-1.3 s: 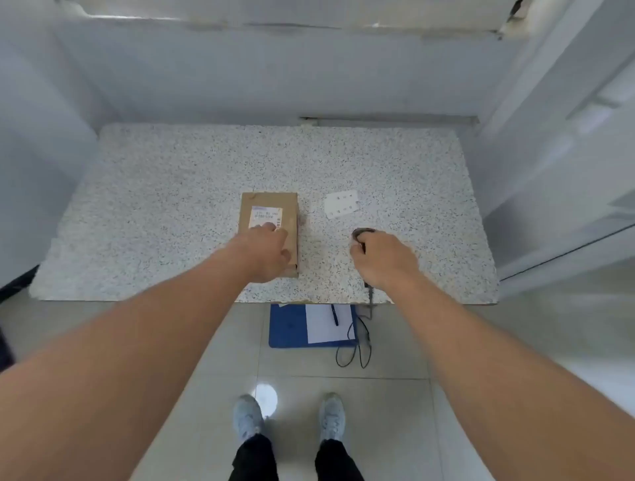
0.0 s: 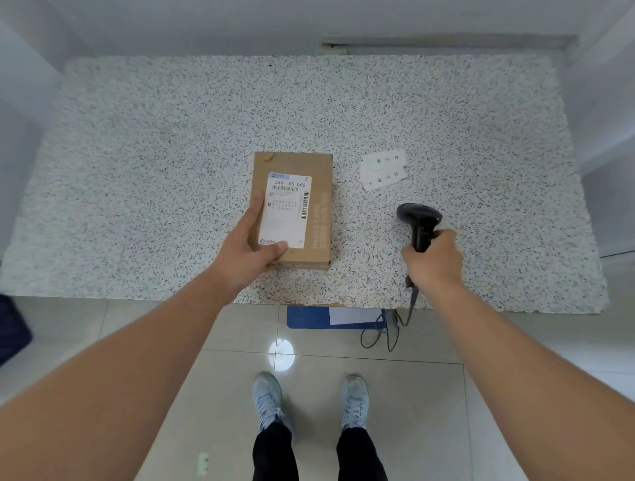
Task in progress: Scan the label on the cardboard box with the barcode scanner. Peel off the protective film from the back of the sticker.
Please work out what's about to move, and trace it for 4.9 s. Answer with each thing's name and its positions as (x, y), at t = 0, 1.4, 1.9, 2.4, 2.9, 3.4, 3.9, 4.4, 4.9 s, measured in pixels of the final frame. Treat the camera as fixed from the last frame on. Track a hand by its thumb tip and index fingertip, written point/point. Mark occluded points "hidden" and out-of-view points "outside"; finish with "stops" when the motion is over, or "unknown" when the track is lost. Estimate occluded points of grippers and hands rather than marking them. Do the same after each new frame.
cardboard box: (293, 209) (312, 183) (308, 205) (306, 205) (305, 211) stops
black barcode scanner: (420, 234) (379, 219) (408, 225) (427, 226) (429, 211) (425, 241) stops
white printed sticker: hidden hidden hidden hidden hidden hidden (376, 160) (383, 155) (379, 126)
left hand: (285, 247)/(262, 191) (310, 228)/(276, 173) (299, 243)/(273, 191) (312, 227)/(293, 184) (356, 182)/(348, 155) (361, 132)/(359, 125) (360, 142)/(361, 142) (359, 141)/(361, 145) (374, 126)/(372, 134)
right hand: (409, 247)/(430, 237) (366, 245)/(368, 240) (395, 237)/(402, 231) (413, 237)/(426, 231) (415, 202)/(445, 200) (378, 165)/(390, 154) (380, 156)/(389, 156) (375, 157)/(389, 147) (382, 126)/(385, 122)

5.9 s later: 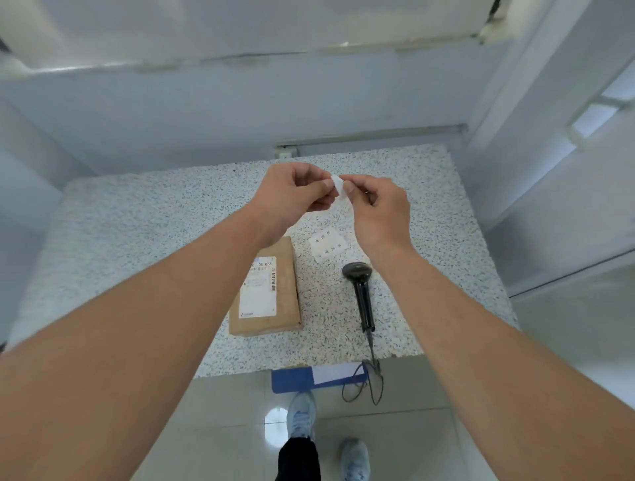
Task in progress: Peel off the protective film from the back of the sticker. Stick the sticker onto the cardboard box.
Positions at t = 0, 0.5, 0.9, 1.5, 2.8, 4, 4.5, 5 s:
white printed sticker: (337, 184) (356, 168) (363, 165) (277, 198) (209, 261) (234, 261) (266, 253) (255, 251)
translucent protective film: hidden hidden hidden hidden hidden (210, 253) (206, 280) hidden
left hand: (329, 188)/(331, 188) (347, 186)/(349, 186) (351, 185)/(350, 178) (257, 202)/(269, 209) (196, 262)/(201, 272) (177, 250)/(177, 256) (195, 266)/(192, 277) (257, 264)/(256, 262)
right hand: (348, 184)/(342, 175) (363, 185)/(367, 173) (372, 181)/(373, 171) (266, 208)/(281, 210) (205, 268)/(224, 274) (255, 264)/(258, 272) (276, 252)/(277, 259) (259, 250)/(260, 262)

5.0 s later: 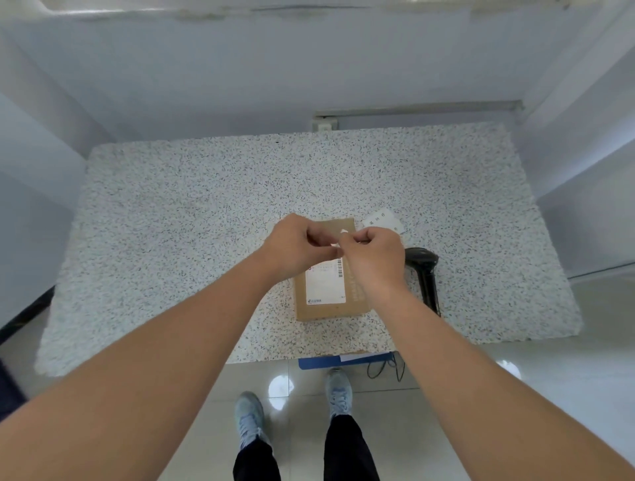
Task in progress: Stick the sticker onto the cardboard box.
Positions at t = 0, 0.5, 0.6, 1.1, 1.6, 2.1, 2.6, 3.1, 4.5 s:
white printed sticker: (340, 237) (337, 231) (337, 229) (331, 227) (329, 226) stops
left hand: (343, 251)/(341, 249) (326, 236)/(328, 238) (318, 232)/(320, 233) (313, 234)/(314, 236) (317, 228)/(312, 232) (314, 227)/(312, 231) (313, 228)/(311, 232) (318, 221)/(285, 220) (302, 235)/(281, 216)
right hand: (344, 236)/(345, 249) (343, 229)/(342, 235) (355, 223)/(355, 229) (348, 227)/(349, 234) (347, 223)/(348, 227) (345, 224)/(346, 228) (343, 226)/(344, 229) (336, 220)/(357, 224) (347, 232)/(351, 232)

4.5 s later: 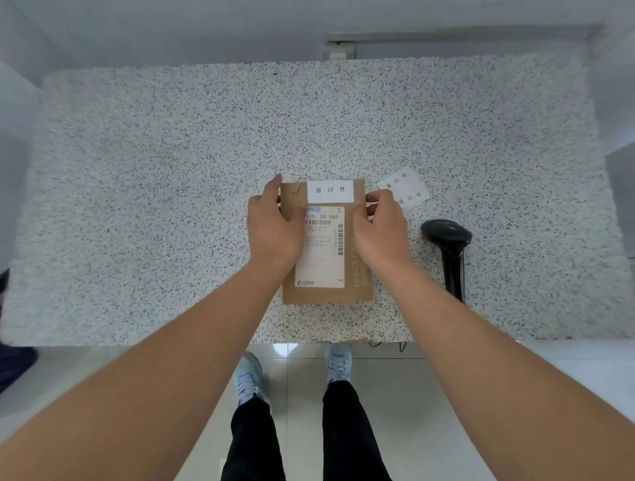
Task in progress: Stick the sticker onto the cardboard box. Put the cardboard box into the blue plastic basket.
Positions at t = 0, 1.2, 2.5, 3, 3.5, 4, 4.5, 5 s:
cardboard box: (325, 242) (319, 231) hidden hidden hidden hidden hidden outside
white printed sticker: (330, 191) (326, 181) hidden hidden hidden hidden hidden outside
left hand: (299, 199)/(273, 173) (308, 273)/(302, 226) unknown
right hand: (358, 198)/(363, 197) (332, 272)/(345, 226) unknown

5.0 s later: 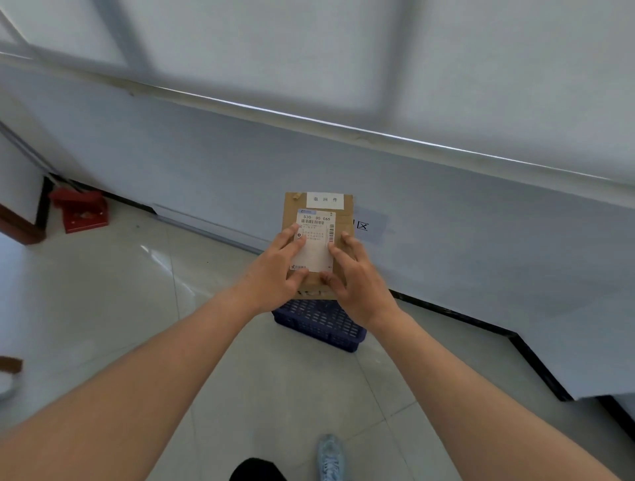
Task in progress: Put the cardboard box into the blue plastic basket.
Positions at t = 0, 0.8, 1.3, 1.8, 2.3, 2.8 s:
cardboard box: (316, 244) (285, 234) (298, 269) (307, 284) stops
white printed sticker: (325, 200) (297, 210) (306, 252) (314, 271) stops
left hand: (306, 270)/(298, 235) (272, 245)/(277, 227) (287, 281)/(291, 265) (297, 295)/(301, 278) (298, 300)/(301, 282) (298, 299)/(300, 286)
right hand: (324, 275)/(334, 244) (280, 251)/(292, 239) (294, 283)/(301, 273) (308, 301)/(310, 287) (308, 305)/(310, 291) (309, 306)/(310, 292)

